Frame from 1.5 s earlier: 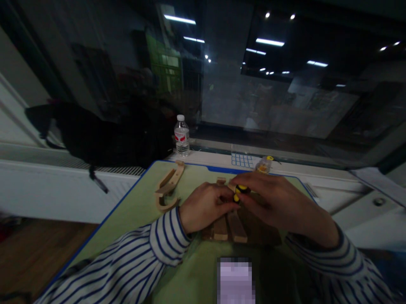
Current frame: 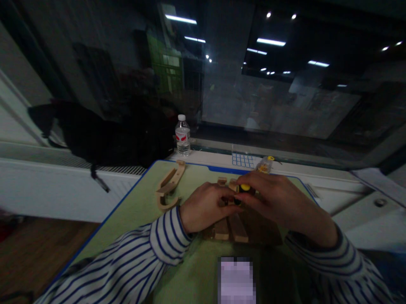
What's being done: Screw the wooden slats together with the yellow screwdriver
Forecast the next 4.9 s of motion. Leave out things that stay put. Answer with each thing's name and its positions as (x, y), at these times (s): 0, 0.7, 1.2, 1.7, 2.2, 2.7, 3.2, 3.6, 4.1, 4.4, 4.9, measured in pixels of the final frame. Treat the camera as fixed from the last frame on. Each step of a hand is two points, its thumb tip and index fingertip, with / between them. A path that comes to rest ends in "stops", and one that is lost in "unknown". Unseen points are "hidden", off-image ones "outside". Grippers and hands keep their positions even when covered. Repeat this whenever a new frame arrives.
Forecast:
right hand: (240, 198)/(235, 188) (244, 197)/(231, 190) (242, 195)/(233, 185) (242, 193)/(234, 184) (242, 195)/(233, 181) (243, 194)/(232, 184) (241, 194)/(235, 184) (239, 194)/(234, 184) (240, 196)/(231, 181) (244, 193)/(231, 184) (242, 192)/(236, 184)

